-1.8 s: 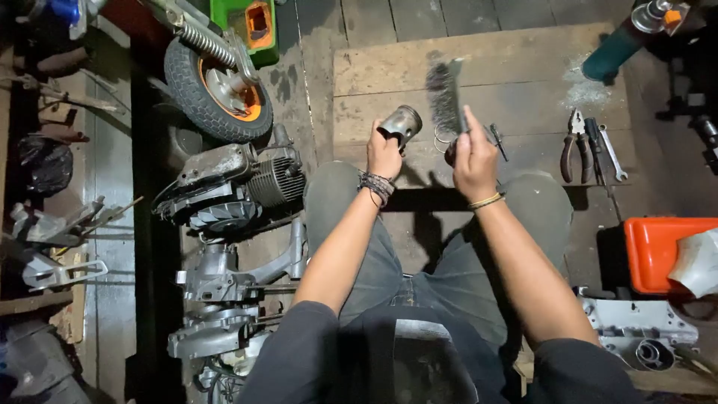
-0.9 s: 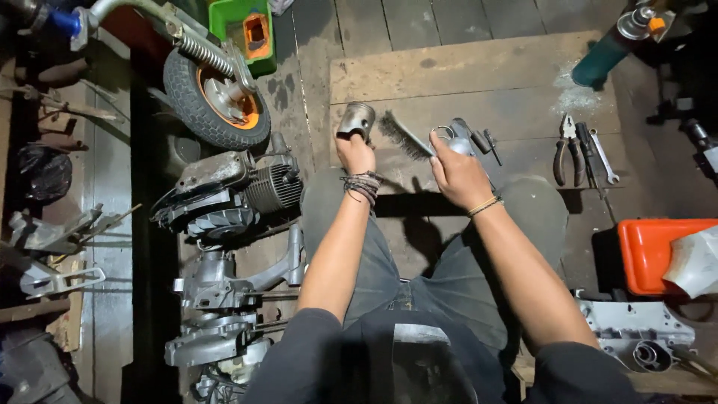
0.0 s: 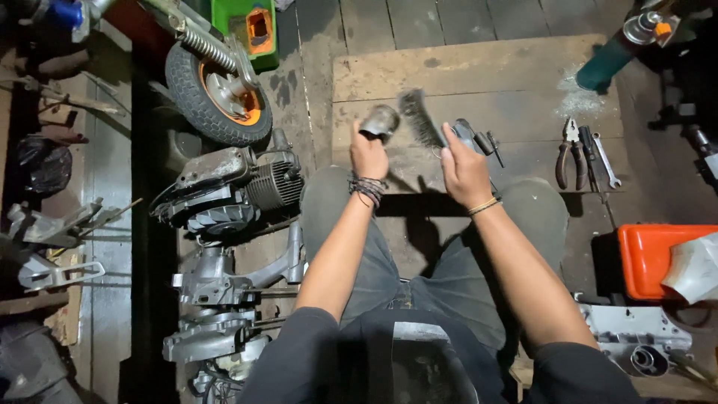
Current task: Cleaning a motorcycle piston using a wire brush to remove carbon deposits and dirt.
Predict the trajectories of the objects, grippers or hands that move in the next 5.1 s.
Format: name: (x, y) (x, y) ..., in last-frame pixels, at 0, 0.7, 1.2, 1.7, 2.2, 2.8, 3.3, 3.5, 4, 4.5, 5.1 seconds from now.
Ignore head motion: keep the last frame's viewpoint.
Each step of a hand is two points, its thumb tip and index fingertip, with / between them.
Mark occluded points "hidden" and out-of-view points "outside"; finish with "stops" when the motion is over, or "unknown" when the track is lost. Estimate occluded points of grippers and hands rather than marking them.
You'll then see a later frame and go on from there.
metal piston: (380, 121) (384, 121) (409, 126) (404, 130) (394, 119) (369, 118) (402, 132) (414, 138) (382, 124) (384, 129) (389, 127)
wire brush: (421, 119) (433, 114) (463, 95) (422, 113) (447, 99) (414, 129) (429, 112) (437, 109) (415, 127) (431, 111) (417, 123)
left hand: (374, 140)/(360, 119) (376, 141)/(369, 119) (398, 134)/(400, 118) (395, 138)/(387, 118) (390, 132)/(383, 114) (370, 134)/(351, 114) (391, 141)/(394, 127) (398, 150)/(401, 128) (376, 135)/(364, 119) (375, 139)/(364, 123) (384, 139)/(375, 118)
right hand: (449, 152)/(443, 124) (458, 149)/(454, 122) (474, 136)/(473, 108) (448, 148)/(446, 121) (466, 138)/(463, 114) (442, 157)/(437, 135) (454, 147)/(450, 124) (458, 146)/(453, 122) (441, 156)/(435, 135) (454, 146)/(447, 124) (444, 154)/(438, 136)

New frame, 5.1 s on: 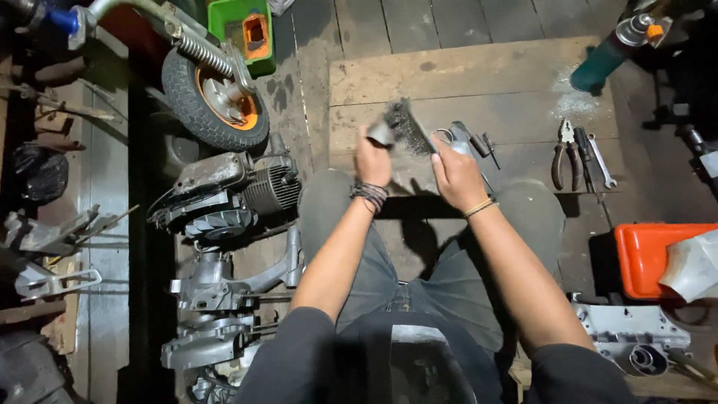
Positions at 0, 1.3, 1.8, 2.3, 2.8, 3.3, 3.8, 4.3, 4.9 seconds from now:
metal piston: (383, 131) (391, 132) (368, 130) (378, 135) (397, 140) (361, 129) (410, 147) (364, 131) (402, 147)
wire brush: (411, 127) (429, 113) (406, 135) (418, 120) (424, 120) (401, 140) (423, 118) (414, 122) (422, 120)
left hand: (378, 143)/(369, 122) (381, 146)/(376, 126) (364, 144)/(347, 129) (370, 144)/(358, 129) (387, 152)/(380, 133) (362, 144)/(350, 130) (360, 140)/(344, 125) (360, 146)/(352, 130) (391, 156)/(386, 132)
right hand: (438, 157)/(431, 140) (451, 149)/(445, 127) (433, 162)/(426, 147) (442, 154)/(436, 132) (447, 153)/(440, 131) (430, 165)/(423, 146) (433, 162)/(427, 141) (439, 156)/(434, 132) (444, 153)/(442, 127)

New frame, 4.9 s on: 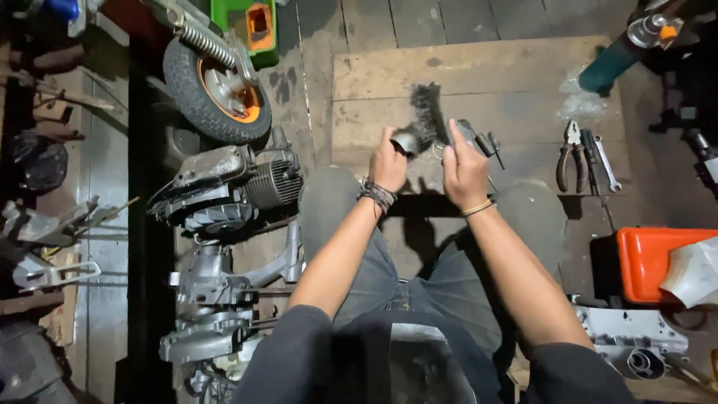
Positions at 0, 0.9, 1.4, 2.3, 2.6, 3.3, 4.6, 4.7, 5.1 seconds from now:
metal piston: (408, 141) (380, 124) (388, 126) (389, 126) (409, 136) (386, 125) (386, 124) (395, 128) (403, 139)
left hand: (397, 150)/(392, 126) (373, 135)/(374, 123) (379, 137)/(368, 121) (380, 136)/(366, 118) (393, 148)/(398, 128) (379, 134)/(367, 119) (379, 139)/(376, 122) (385, 142)/(385, 125) (393, 146)/(393, 125)

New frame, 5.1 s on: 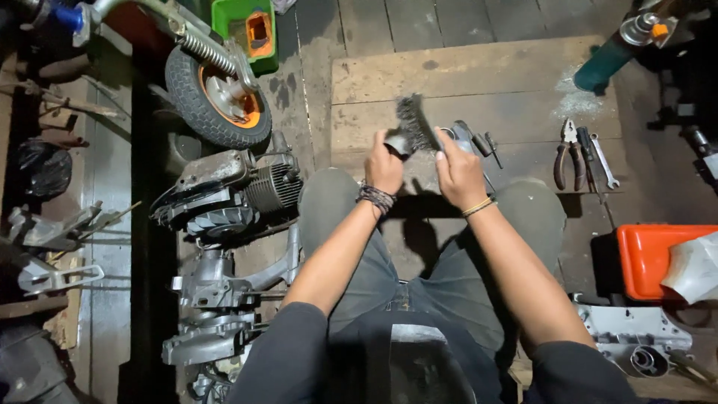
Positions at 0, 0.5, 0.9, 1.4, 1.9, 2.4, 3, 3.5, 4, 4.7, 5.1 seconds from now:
metal piston: (401, 143) (398, 136) (376, 129) (393, 123) (412, 142) (387, 128) (366, 122) (383, 130) (394, 133) (398, 136) (398, 137)
wire brush: (417, 122) (426, 118) (408, 135) (454, 101) (424, 112) (436, 109) (400, 139) (430, 112) (427, 113) stops
left hand: (392, 150)/(391, 129) (387, 147)/(383, 129) (371, 140)/(367, 129) (389, 138)/(387, 128) (404, 153)/(400, 129) (380, 139)/(383, 131) (364, 135)/(359, 126) (377, 137)/(384, 135) (386, 140)/(391, 138) (390, 142)/(395, 141) (391, 141)/(396, 141)
right hand: (444, 155)/(437, 130) (450, 153)/(444, 125) (435, 165)/(428, 142) (468, 141)/(465, 116) (446, 148)/(443, 122) (456, 145)/(448, 123) (430, 163)/(424, 157) (451, 148)/(443, 131) stops

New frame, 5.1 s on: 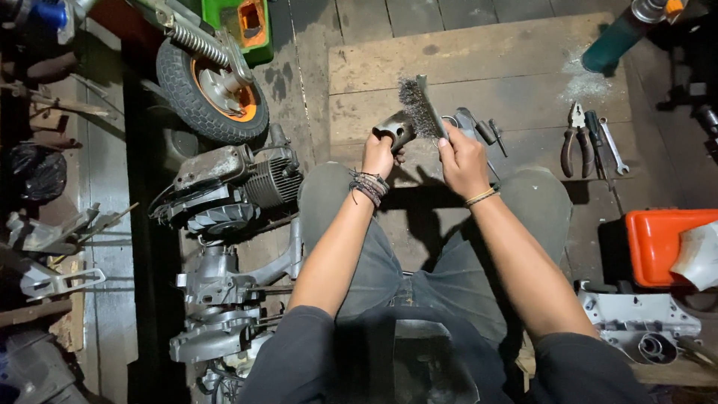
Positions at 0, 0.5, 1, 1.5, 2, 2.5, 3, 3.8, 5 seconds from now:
metal piston: (395, 130) (394, 136) (405, 132) (374, 127) (361, 123) (394, 130) (352, 124) (354, 120) (393, 126)
wire brush: (421, 108) (418, 112) (426, 108) (426, 110) (395, 135) (424, 110) (402, 128) (400, 131) (428, 101)
left hand: (388, 135)/(393, 135) (390, 139)/(395, 141) (393, 144)/(386, 127) (368, 136)/(377, 135) (357, 132)/(365, 128) (386, 141)/(385, 133) (347, 134)/(358, 134) (357, 132)/(358, 126) (391, 136)/(385, 128)
right hand: (444, 141)/(437, 122) (442, 146)/(436, 124) (444, 144)/(440, 123) (447, 145)/(441, 125) (420, 161)/(416, 155) (443, 146)/(438, 122) (428, 157)/(422, 146) (428, 157)/(424, 141) (448, 136)/(445, 116)

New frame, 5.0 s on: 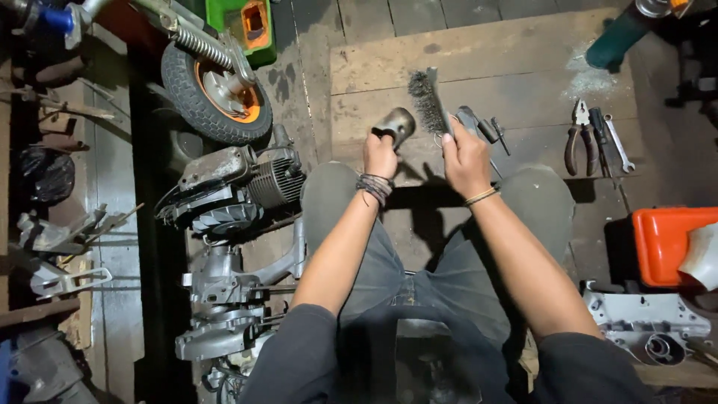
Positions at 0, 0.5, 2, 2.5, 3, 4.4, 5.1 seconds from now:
metal piston: (395, 127) (356, 123) (359, 124) (404, 136) (364, 124) (390, 135) (393, 132)
wire brush: (429, 101) (397, 137) (401, 137) (419, 115) (408, 128) (412, 118) (416, 120)
left hand: (392, 137)/(387, 129) (350, 133)/(362, 133) (361, 134)/(367, 132) (396, 145)/(391, 131) (359, 133)/(365, 129) (390, 140)/(389, 136) (388, 141)/(377, 130)
right hand: (449, 137)/(446, 116) (427, 160)/(421, 146) (429, 161)/(424, 148) (442, 148)/(434, 133) (437, 156)/(429, 143) (434, 148)/(432, 151) (438, 148)/(432, 142)

